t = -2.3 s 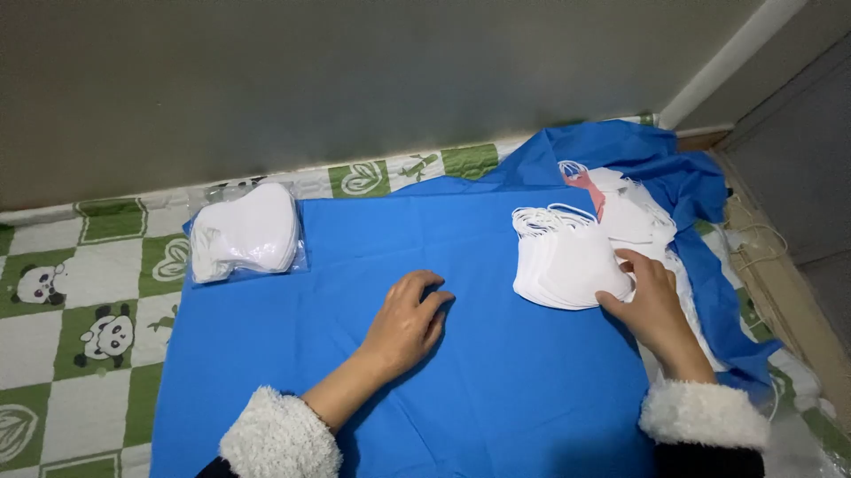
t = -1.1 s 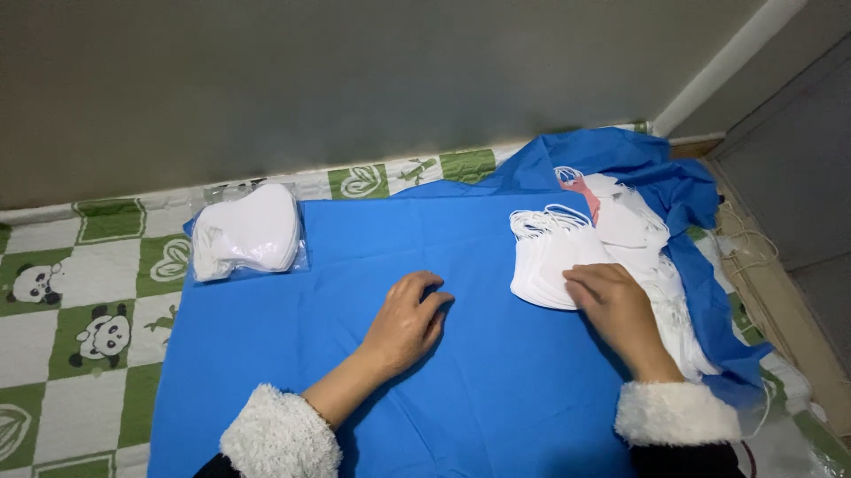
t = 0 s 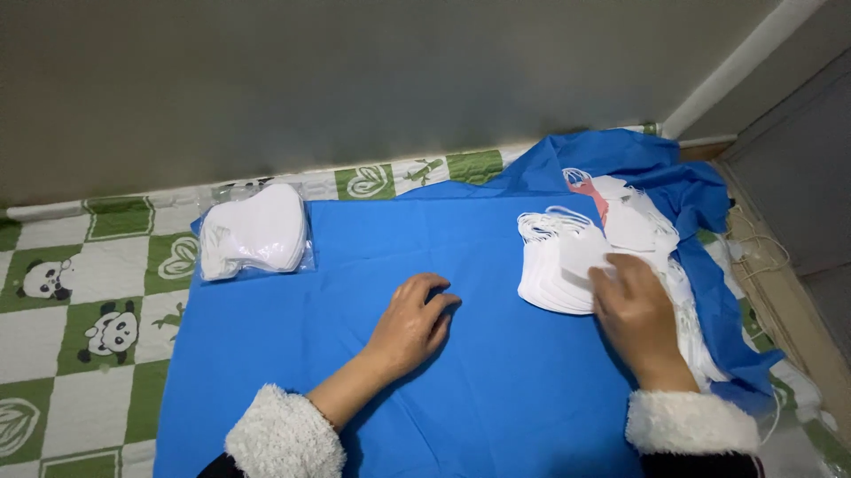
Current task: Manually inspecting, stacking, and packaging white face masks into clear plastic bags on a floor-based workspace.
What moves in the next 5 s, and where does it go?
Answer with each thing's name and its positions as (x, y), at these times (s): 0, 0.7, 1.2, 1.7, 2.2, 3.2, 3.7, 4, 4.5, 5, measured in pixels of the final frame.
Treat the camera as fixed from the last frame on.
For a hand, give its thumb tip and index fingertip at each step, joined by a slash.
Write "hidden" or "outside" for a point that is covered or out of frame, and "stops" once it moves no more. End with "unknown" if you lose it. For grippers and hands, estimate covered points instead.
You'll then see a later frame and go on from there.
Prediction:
white face mask: (585, 258) (457, 303) (448, 298) (461, 278) (461, 278) (461, 278) hidden hidden hidden hidden
white face mask: hidden (585, 269) (585, 269) (585, 269) (590, 265) (491, 303) (470, 282) (469, 280) (460, 287) (451, 290)
left hand: (446, 314)/(457, 300) (400, 284)/(406, 271) (400, 288)/(406, 275) (404, 290)/(406, 273) (404, 290)/(409, 276) (434, 315)/(433, 315) (414, 289)/(411, 278) (409, 290)/(412, 283) (402, 292)/(408, 281) (393, 294)/(414, 277)
right hand: (599, 282)/(593, 272) (497, 331)/(489, 306) (485, 318)/(481, 307) (571, 306)/(582, 282) (596, 297)/(590, 278) (513, 348)/(513, 310) (492, 303)/(487, 277) (492, 306)/(488, 279) (485, 309)/(482, 280) (484, 308)/(476, 285)

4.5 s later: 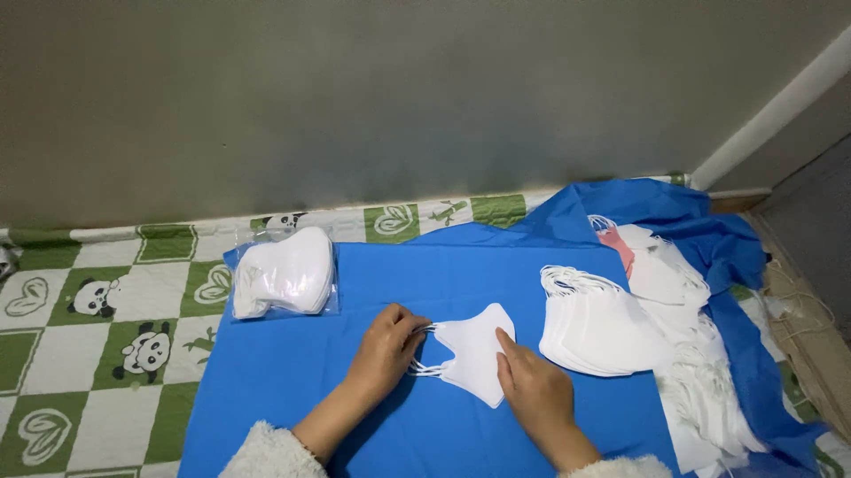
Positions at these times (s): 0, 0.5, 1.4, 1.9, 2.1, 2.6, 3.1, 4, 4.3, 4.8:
white face mask: (621, 331) (621, 331) (606, 324) (600, 343) (510, 371) (456, 349) (486, 352) (475, 349) (474, 347) (478, 338)
left hand: (421, 337)/(427, 326) (412, 338)/(433, 323) (420, 344)/(431, 328) (430, 342)/(433, 322) (429, 349)/(436, 300) (440, 359)/(446, 346) (444, 359)/(447, 335) (419, 350)/(443, 317) (434, 355)/(449, 330) (440, 359)/(449, 332)
right hand: (503, 359)/(501, 330) (502, 359)/(494, 335) (617, 367)/(629, 330) (620, 378)/(616, 356) (535, 416)/(519, 390) (510, 379)/(512, 347) (512, 369)/(528, 327) (500, 372)/(506, 334) (496, 371)/(502, 331) (494, 374)/(504, 343)

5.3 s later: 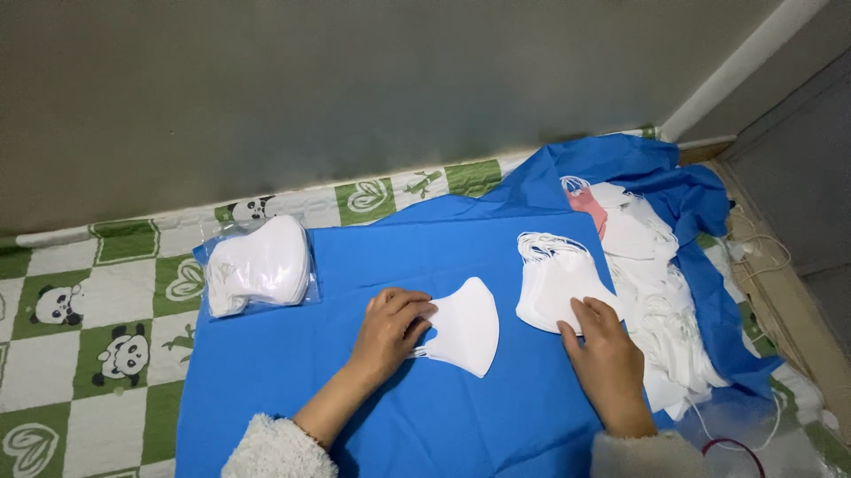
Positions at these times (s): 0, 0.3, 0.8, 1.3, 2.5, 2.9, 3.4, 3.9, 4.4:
white face mask: (572, 289) (574, 292) (586, 310) (496, 350) (460, 327) (463, 326) (475, 319) stops
left hand: (429, 325)/(434, 309) (430, 330)/(434, 302) (431, 322)/(423, 283) (445, 355)/(447, 329) (410, 324)/(414, 298) (407, 318)/(412, 306) (419, 320)/(413, 300) stops
right hand: (564, 327)/(575, 301) (568, 329)/(576, 306) (603, 340)/(598, 317) (556, 381)/(528, 350) (494, 335)/(492, 308) (491, 336)/(494, 309) (554, 333)/(559, 305) (569, 329)/(576, 299) (589, 333)/(585, 300)

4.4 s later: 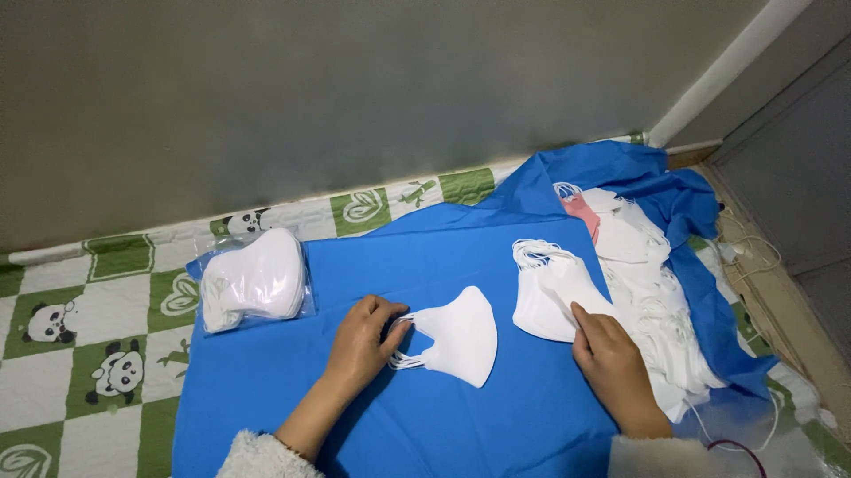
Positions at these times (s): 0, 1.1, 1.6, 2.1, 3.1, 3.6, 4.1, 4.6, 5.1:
white face mask: (572, 293) (475, 343) (458, 334) (458, 334) (457, 322) (457, 322) (457, 322) hidden hidden
white face mask: hidden (570, 302) (570, 302) (570, 302) (575, 297) (579, 324) (492, 344) (459, 334) (459, 333)
left hand: (408, 325)/(404, 310) (410, 335)/(418, 323) (402, 340)/(409, 314) (395, 343)/(418, 312) (420, 338)/(422, 312) (422, 332)/(419, 298) (430, 347)/(436, 337) (402, 333)/(406, 319) (400, 339)/(407, 315)
right hand: (581, 336)/(576, 304) (512, 366)/(510, 335) (492, 354)/(486, 321) (491, 356)/(485, 324) (582, 341)/(581, 315) (600, 357)/(599, 327) (533, 362)/(525, 343) (490, 347)/(486, 318) (491, 348)/(489, 317)

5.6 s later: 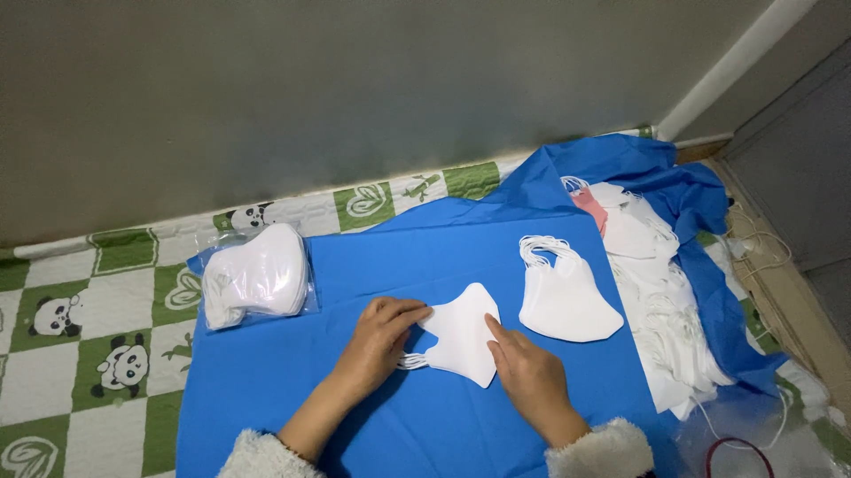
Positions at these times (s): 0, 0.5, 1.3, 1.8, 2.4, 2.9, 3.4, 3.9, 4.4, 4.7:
white face mask: (572, 300) (572, 300) (602, 307) (508, 353) (469, 333) stops
white face mask: hidden hidden hidden (573, 299) (573, 299) (573, 299) (573, 299) (572, 294) (587, 289) (613, 287)
left hand: (405, 340)/(430, 314) (422, 334)/(424, 305) (420, 329)/(423, 303) (448, 374)/(455, 330) (406, 332)/(412, 308) (400, 333)/(413, 308) (420, 335)/(416, 303) (414, 326)/(411, 302) (420, 324)/(413, 302) (414, 317)/(412, 294)
right hand: (492, 348)/(491, 314) (563, 347)/(574, 312) (637, 334)/(639, 306) (548, 371)/(543, 348) (495, 341)/(496, 308) (491, 343)/(492, 310) (515, 341)/(519, 312) (574, 333)/(577, 307) (618, 325)/(609, 301) (626, 342)/(630, 300)

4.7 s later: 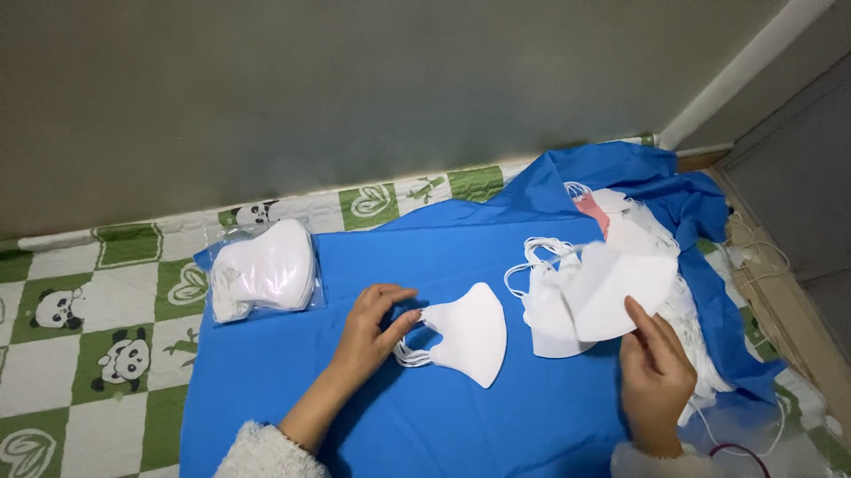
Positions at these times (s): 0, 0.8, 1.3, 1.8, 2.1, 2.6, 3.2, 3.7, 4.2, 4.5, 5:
white face mask: (617, 289) (470, 330) (469, 332) (468, 333) (475, 328) (475, 328) (475, 328) (475, 328) hidden hidden hidden
white face mask: (552, 319) (552, 319) (552, 319) (552, 319) (552, 319) (569, 310) (567, 314) (505, 369) (468, 338) stops
left hand: (418, 317)/(416, 295) (418, 327)/(424, 308) (414, 328)/(423, 306) (417, 332)/(430, 310) (419, 335)/(427, 306) (426, 336)/(426, 305) (427, 337)/(427, 305) (468, 396)/(463, 323) (418, 330)/(419, 316) (416, 330)/(414, 311) (406, 333)/(421, 311)
right hand: (628, 345)/(633, 304) (507, 341)/(507, 305) (497, 344)/(500, 309) (499, 345)/(502, 314) (521, 349)/(521, 314) (563, 342)/(621, 305) (584, 344)/(622, 301) (557, 364)/(562, 342) (507, 341)/(511, 308) (501, 338)/(505, 304) (497, 336)/(502, 303)

